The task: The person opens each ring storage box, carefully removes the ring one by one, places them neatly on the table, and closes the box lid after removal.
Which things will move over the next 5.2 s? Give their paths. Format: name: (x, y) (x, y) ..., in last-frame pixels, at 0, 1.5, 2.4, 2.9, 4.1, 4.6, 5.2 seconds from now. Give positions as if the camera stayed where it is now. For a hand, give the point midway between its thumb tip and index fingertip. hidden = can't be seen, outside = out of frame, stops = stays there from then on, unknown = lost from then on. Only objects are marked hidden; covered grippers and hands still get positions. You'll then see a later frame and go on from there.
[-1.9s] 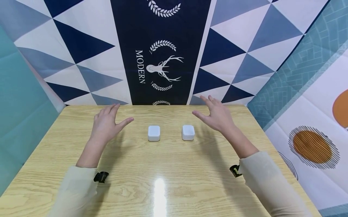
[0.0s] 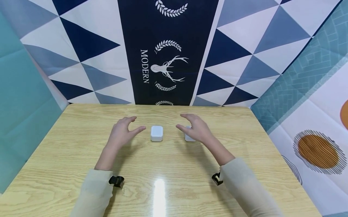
left hand: (146, 122) (155, 131) (158, 133) (158, 134) (161, 134) stops
right hand: (184, 120) (170, 130) (167, 132) (165, 133) stops

